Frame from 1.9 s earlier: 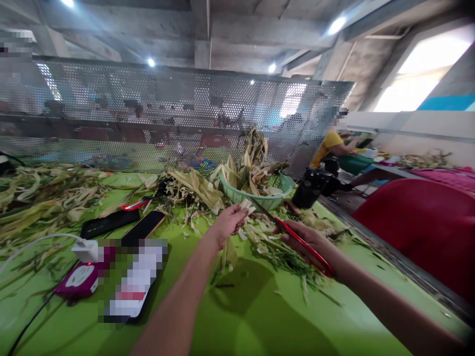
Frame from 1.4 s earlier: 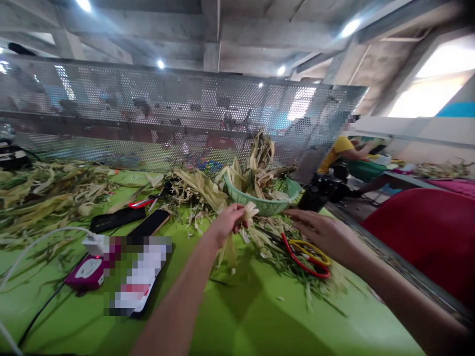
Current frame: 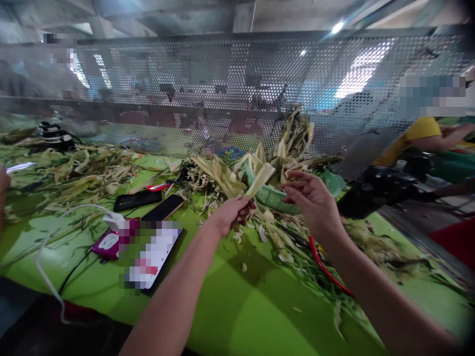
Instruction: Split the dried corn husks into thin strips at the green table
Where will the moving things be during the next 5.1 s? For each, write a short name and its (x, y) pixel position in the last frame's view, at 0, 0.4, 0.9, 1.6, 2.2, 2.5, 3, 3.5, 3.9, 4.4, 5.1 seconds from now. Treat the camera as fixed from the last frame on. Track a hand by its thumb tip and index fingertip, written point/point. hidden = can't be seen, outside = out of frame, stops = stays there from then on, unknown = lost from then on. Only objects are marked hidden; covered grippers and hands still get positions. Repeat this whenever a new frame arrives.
small bundle of pale corn husks: (250, 194) (240, 190) (234, 193) (244, 189) (253, 185) (265, 185) (286, 190) (281, 190) (279, 192) (277, 191) (268, 192)
left hand: (253, 197)/(254, 209) (244, 189)/(248, 196) (237, 185)/(240, 192) (247, 189)/(253, 196) (263, 199)/(268, 206) (262, 201)/(262, 212) (271, 205)/(273, 222) (269, 204)/(267, 219) (267, 204)/(267, 219) (265, 202)/(266, 218) (260, 199)/(264, 214)
right hand: (285, 189)/(289, 177) (255, 212)/(256, 210) (247, 229)/(249, 230) (257, 208)/(248, 206) (255, 213)/(250, 213) (279, 196)/(277, 193) (292, 192)/(287, 192) (298, 188)/(294, 190) (296, 191)/(295, 193) (293, 193)/(293, 192) (289, 198)/(291, 198)

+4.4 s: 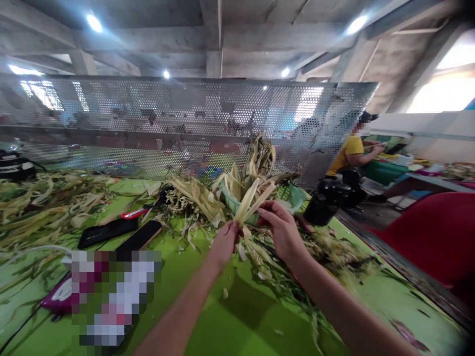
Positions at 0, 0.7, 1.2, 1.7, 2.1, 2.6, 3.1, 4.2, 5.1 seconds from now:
small bundle of pale corn husks: (246, 209) (239, 210) (218, 195) (218, 192) (215, 194) (171, 183) (213, 203) (234, 216) (233, 216)
thin corn husk strip: hidden hidden hidden hidden hidden (301, 239) (311, 227) (234, 223) (232, 228)
left hand: (238, 220)/(241, 235) (233, 218)/(238, 232) (217, 206)/(217, 217) (218, 205)/(218, 216) (213, 207)/(214, 218) (178, 200)/(180, 210) (212, 213)/(213, 224) (227, 226)/(230, 236) (228, 226)/(230, 235)
right hand: (259, 209)/(259, 208) (256, 215)/(258, 215) (277, 257)/(270, 245) (271, 261)/(265, 248) (302, 266)/(295, 261) (301, 244)/(305, 246) (316, 232)/(318, 232) (237, 225)/(237, 227) (234, 228)/(235, 229)

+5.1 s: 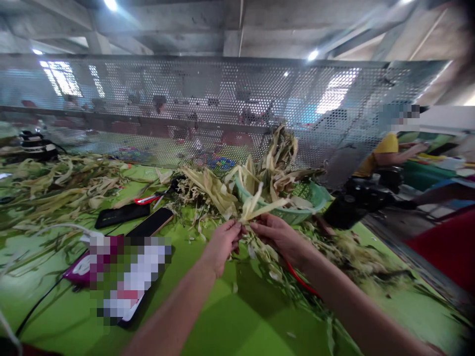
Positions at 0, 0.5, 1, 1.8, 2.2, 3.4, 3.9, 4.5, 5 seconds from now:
small bundle of pale corn husks: (250, 212) (275, 253) (245, 210) (256, 206) (252, 217) (248, 220) (300, 257) (247, 234) (253, 238)
thin corn husk strip: (247, 224) (258, 236) (241, 229) (246, 225) (239, 230) (238, 231) (261, 236) (248, 228) (256, 226)
left hand: (244, 222)/(245, 231) (263, 253)/(259, 268) (231, 217)/(233, 226) (241, 216)/(245, 228) (243, 222)/(240, 233) unknown
right hand: (251, 225)/(250, 225) (264, 230)/(263, 233) (246, 232)/(246, 234) (254, 225)/(254, 228) (247, 237)/(252, 245) (239, 246)/(243, 254) (270, 220)/(271, 229) (254, 219)/(255, 229) (258, 213)/(262, 221)

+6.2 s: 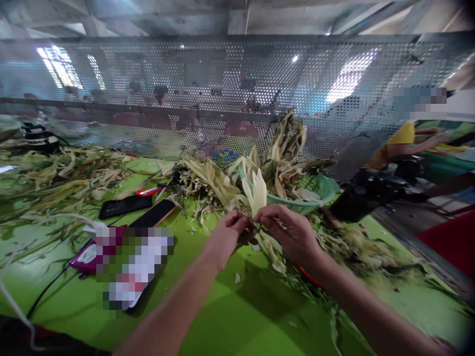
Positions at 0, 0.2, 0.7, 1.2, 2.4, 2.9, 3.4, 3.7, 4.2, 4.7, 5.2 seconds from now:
small bundle of pale corn husks: (257, 208) (265, 207) (265, 207) (252, 220) (260, 221) (251, 223) (254, 231) (256, 238) (260, 232) (258, 238) (256, 239)
thin corn husk strip: (253, 221) (254, 216) (264, 222) (250, 212) (257, 223) (251, 217) (256, 220) (255, 226) (255, 219) (253, 223) (251, 225)
left hand: (255, 215)/(249, 223) (241, 213)/(239, 216) (265, 225)/(269, 232) (246, 223)/(247, 225) (258, 229)/(258, 230) (253, 216)/(245, 217) (255, 224)/(245, 221) (262, 233)/(251, 227) (261, 228)/(252, 224) (259, 226)/(249, 222) (253, 229)/(244, 221)
right hand: (264, 219)/(262, 222) (274, 211)/(271, 214) (273, 213)/(270, 217) (260, 214)/(260, 220) (260, 214)/(261, 219) (257, 217)/(256, 219) (261, 217)/(269, 220) (256, 219)/(262, 222) (263, 212)/(259, 208) (260, 223)/(257, 224) (259, 224)/(258, 228)

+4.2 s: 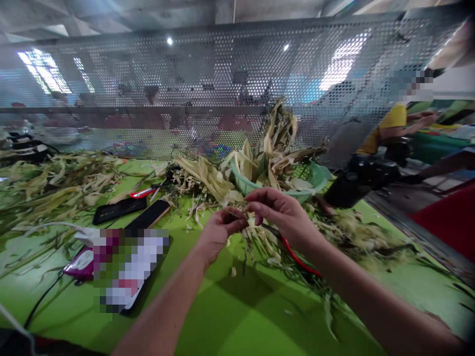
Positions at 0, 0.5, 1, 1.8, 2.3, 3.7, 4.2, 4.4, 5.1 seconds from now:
left hand: (251, 221)/(243, 218) (250, 219)/(241, 216) (244, 223)/(236, 216) (240, 226)/(243, 216) (237, 226)/(247, 221) (244, 216)/(233, 214) (246, 218)/(242, 217) (246, 220)/(243, 219) (250, 222)/(244, 222)
right hand: (251, 205)/(248, 202) (251, 216)/(248, 218) (250, 217)/(249, 221) (251, 221)/(247, 221) (243, 218)/(242, 217) (252, 216)/(251, 220) (248, 216)/(249, 220) (249, 217)/(248, 221) (250, 221)/(245, 219)

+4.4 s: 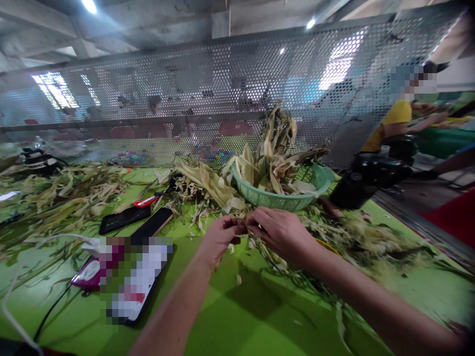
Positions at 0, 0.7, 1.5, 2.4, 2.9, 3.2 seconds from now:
small bundle of pale corn husks: (248, 235) (249, 235) (252, 214) stops

